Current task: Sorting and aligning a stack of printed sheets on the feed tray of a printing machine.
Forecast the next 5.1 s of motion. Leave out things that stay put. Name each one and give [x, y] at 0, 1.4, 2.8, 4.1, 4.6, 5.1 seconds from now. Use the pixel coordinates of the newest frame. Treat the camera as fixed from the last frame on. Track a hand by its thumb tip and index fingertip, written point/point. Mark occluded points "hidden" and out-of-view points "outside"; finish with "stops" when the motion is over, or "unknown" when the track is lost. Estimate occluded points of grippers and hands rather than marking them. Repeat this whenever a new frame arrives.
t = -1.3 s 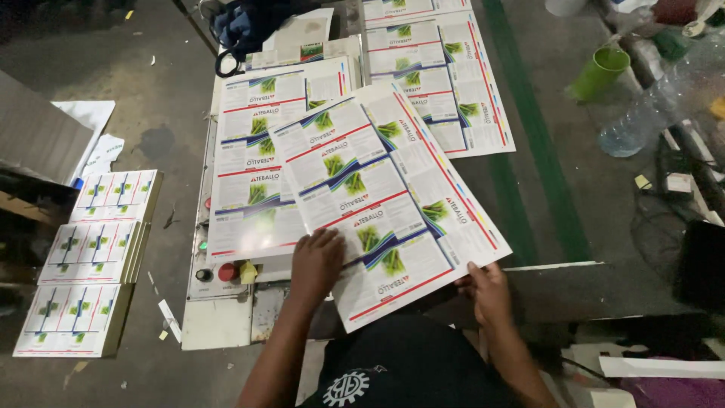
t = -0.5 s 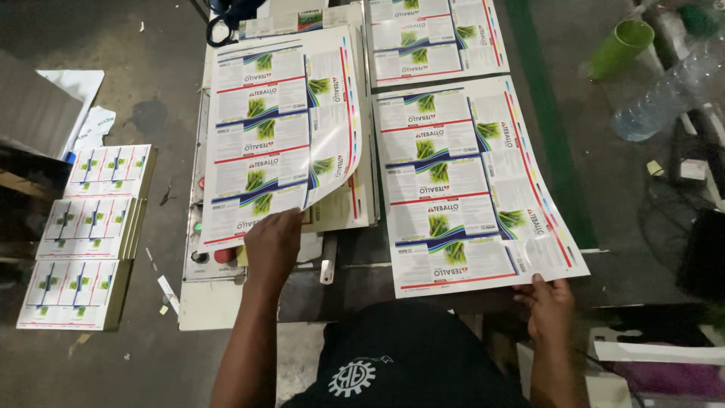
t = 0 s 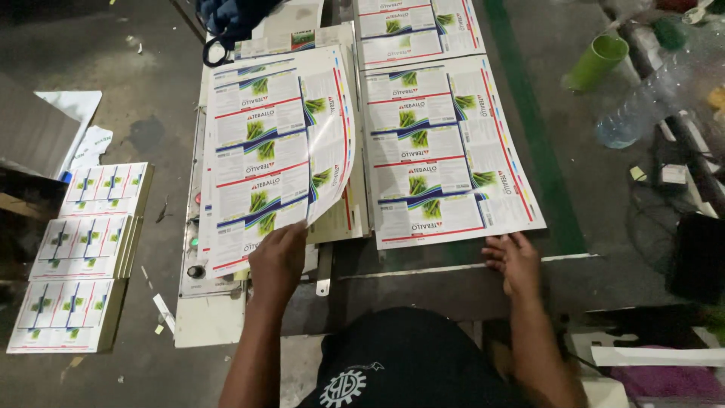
printed label sheet: [281, 156] [473, 185] [404, 44] stops
printed label sheet: hidden [278, 147] [340, 198] [464, 194] [448, 155] [416, 45]
printed label sheet: hidden hidden [238, 140] [285, 163] [289, 166] [338, 202]
left hand: [304, 234]/[304, 224] [314, 243]/[308, 226] [418, 277]/[413, 262] [318, 230]/[317, 223] [333, 237]/[331, 230] [411, 274]/[407, 263]
right hand: [503, 236]/[502, 231] [538, 272]/[538, 263] [432, 265]/[422, 259] [535, 272]/[537, 263] [513, 226]/[510, 223] [429, 270]/[420, 261]

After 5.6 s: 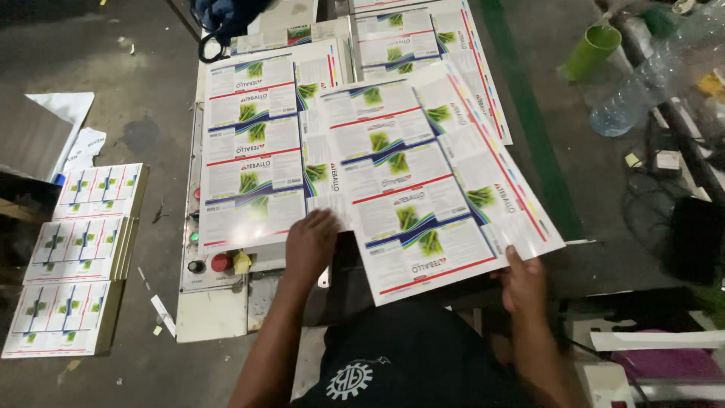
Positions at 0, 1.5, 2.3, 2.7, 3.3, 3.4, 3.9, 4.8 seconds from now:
printed label sheet: [433, 181] [404, 42] [404, 42] [404, 42] [404, 42] [404, 42] [404, 42] hidden
printed label sheet: [270, 142] [292, 167] [414, 181] [460, 183] [452, 176] [450, 166] [418, 51] [418, 51]
printed label sheet: hidden hidden [265, 147] [265, 147] [288, 162] [291, 161] [304, 174] [459, 172]
left hand: [339, 235]/[335, 221] [347, 239]/[345, 232] [338, 233]/[335, 223] [308, 238]/[300, 219] [320, 230]/[321, 224] [324, 230]/[324, 223] [352, 244]/[351, 236] [339, 240]/[311, 208]
right hand: [508, 248]/[506, 239] [499, 237]/[503, 229] [505, 248]/[502, 238] [540, 258]/[542, 248] [522, 257]/[524, 249] [515, 245]/[517, 237] [483, 248]/[485, 236] [517, 255]/[516, 246]

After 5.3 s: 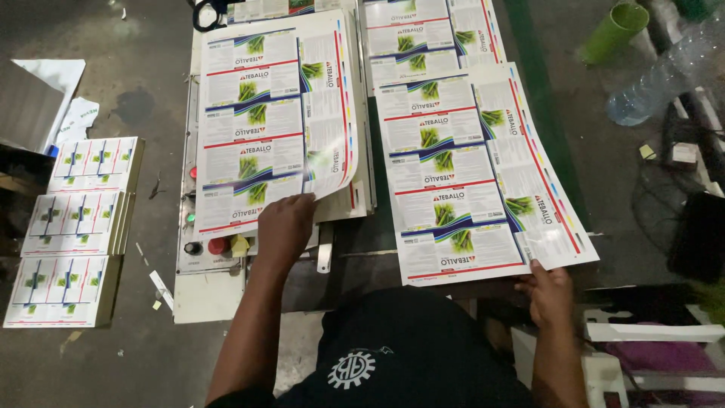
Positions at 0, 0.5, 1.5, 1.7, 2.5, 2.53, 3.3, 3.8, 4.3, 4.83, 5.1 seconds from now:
printed label sheet: [476, 176] [464, 154] [429, 29] [429, 29] [429, 29] [429, 29] [429, 29] [429, 29] hidden hidden hidden
printed label sheet: [278, 122] [281, 134] [369, 173] [421, 163] [471, 177] [468, 177] [425, 17] stops
printed label sheet: hidden hidden [258, 128] [258, 128] [281, 136] [281, 138] [282, 161] [357, 180] [465, 169] [485, 176] [464, 174]
printed label sheet: hidden hidden hidden hidden hidden hidden hidden [246, 135] [246, 135] [261, 129] [256, 134]
left hand: [313, 207]/[314, 202] [317, 214]/[318, 210] [412, 265]/[407, 249] [362, 232]/[357, 214] [323, 208]/[320, 205] [324, 209]/[321, 207] [353, 232]/[350, 228] [417, 278]/[415, 259] [334, 224]/[317, 199] [315, 220]/[312, 207] [307, 215]/[308, 214]
right hand: [534, 262]/[533, 253] [509, 237]/[507, 229] [457, 248]/[452, 239] [498, 240]/[496, 232] [538, 260]/[538, 251] [537, 260]/[537, 251] [492, 240]/[492, 228] [451, 256]/[444, 256] [541, 245]/[541, 237] [559, 258]/[556, 250] [540, 251]/[537, 246]

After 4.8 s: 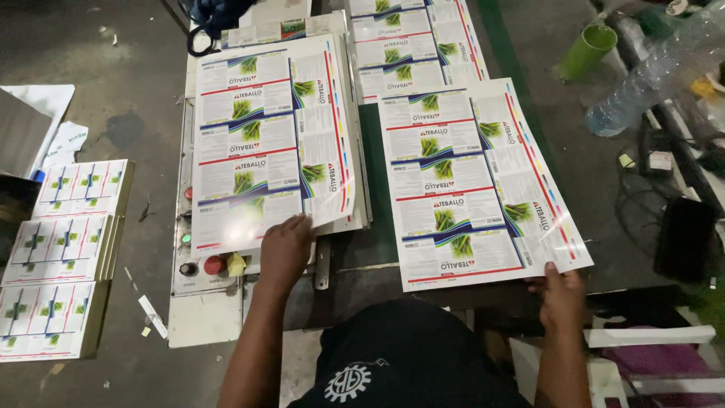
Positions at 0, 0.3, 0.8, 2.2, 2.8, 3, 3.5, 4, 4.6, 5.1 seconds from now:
printed label sheet: [476, 185] [456, 184] [438, 134] [378, 5] [378, 5] [378, 5] [378, 5] [378, 5] hidden hidden
printed label sheet: [272, 142] [269, 147] [261, 148] [449, 170] [443, 158] [440, 143] [400, 19] stops
printed label sheet: hidden hidden hidden [270, 141] [267, 145] [266, 149] [314, 190] [372, 184] [433, 186] [443, 185]
left hand: [311, 233]/[309, 221] [304, 228]/[304, 228] [311, 238]/[306, 240] [342, 238]/[320, 209] [317, 233]/[319, 223] [315, 232]/[317, 224] [401, 264]/[396, 258] [374, 247]/[369, 239] [339, 236]/[328, 215] [329, 230]/[328, 216]
right hand: [549, 264]/[546, 256] [531, 257]/[528, 253] [497, 197]/[495, 194] [517, 245]/[515, 237] [496, 226]/[494, 222] [489, 211]/[487, 206] [435, 258]/[425, 249] [481, 241]/[475, 236] [516, 252]/[514, 244] [523, 254]/[520, 247]

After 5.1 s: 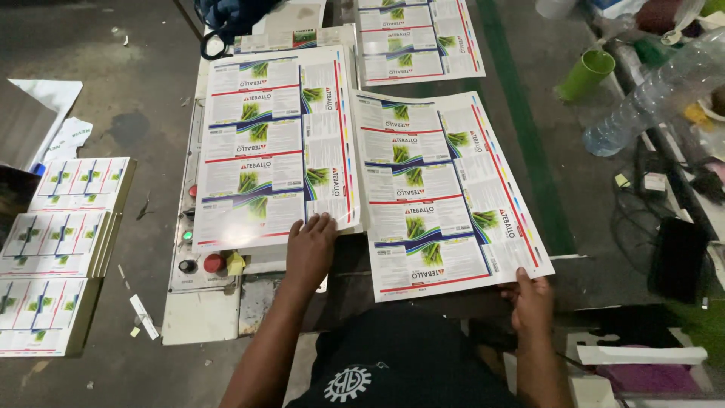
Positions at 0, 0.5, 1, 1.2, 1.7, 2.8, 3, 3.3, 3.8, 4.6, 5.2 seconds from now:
printed label sheet: [450, 195] [454, 182] [435, 107] [430, 78] outside outside outside outside outside hidden hidden
printed label sheet: [276, 147] [275, 148] [276, 150] [273, 147] [281, 132] [405, 118] [438, 110] [427, 96] outside stops
printed label sheet: hidden hidden hidden hidden hidden [269, 147] [269, 147] [266, 145] [268, 124] [402, 124] [434, 95]
left hand: [332, 235]/[331, 221] [327, 232]/[329, 231] [330, 240]/[330, 236] [332, 242]/[333, 236] [349, 221]/[346, 216] [336, 236]/[325, 217] [328, 246]/[311, 220] [310, 240]/[313, 229] [299, 221]/[300, 217] [358, 233]/[352, 214] [306, 233]/[308, 227]
right hand: [520, 269]/[517, 262] [521, 262]/[520, 255] [498, 172]/[495, 169] [492, 141]/[488, 140] [430, 193]/[427, 182] [468, 203]/[464, 203] [485, 200]/[482, 197] [466, 184]/[464, 181] [452, 136]/[448, 135] [481, 219]/[477, 215] [499, 209]/[497, 204]

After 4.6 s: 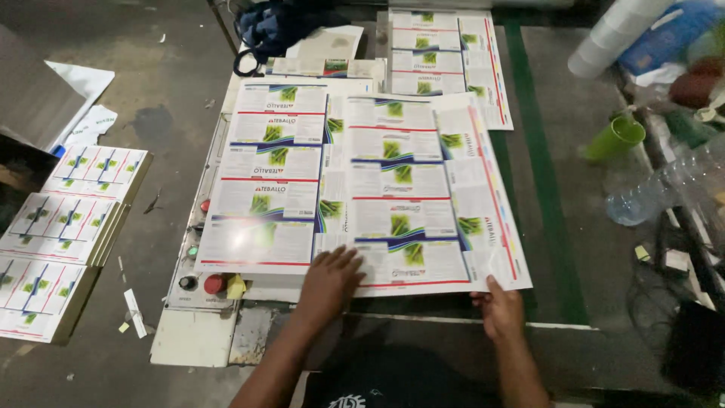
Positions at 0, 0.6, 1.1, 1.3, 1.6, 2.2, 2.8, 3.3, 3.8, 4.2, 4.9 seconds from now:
printed label sheet: [428, 193] [468, 182] [499, 145] [499, 145] [499, 145] [499, 145] [499, 145] [499, 145] hidden hidden hidden
printed label sheet: [283, 172] [293, 171] [291, 179] [338, 212] [380, 227] [483, 240] [464, 195] [458, 105] stops
printed label sheet: hidden hidden hidden [261, 186] [261, 186] [261, 186] [307, 193] [368, 246] [436, 240] [488, 248] [461, 210]
printed label sheet: hidden hidden hidden hidden hidden hidden hidden [303, 183] [303, 183] [303, 183] [290, 176]
left hand: [364, 279]/[360, 258] [311, 271]/[314, 265] [318, 272]/[319, 261] [390, 299]/[389, 291] [414, 320]/[412, 304] [328, 286]/[325, 267] [317, 269]/[319, 262] [409, 318]/[407, 310] [352, 285]/[350, 271] [323, 274]/[319, 254] [302, 258]/[303, 251]
right hand: [490, 278]/[486, 272] [509, 269]/[508, 263] [493, 252]/[493, 242] [429, 295]/[420, 283] [450, 301]/[442, 295] [530, 326]/[528, 320] [504, 273]/[499, 268] [436, 317]/[423, 303] [503, 321]/[501, 313] [547, 343]/[546, 335] [517, 298]/[514, 294]

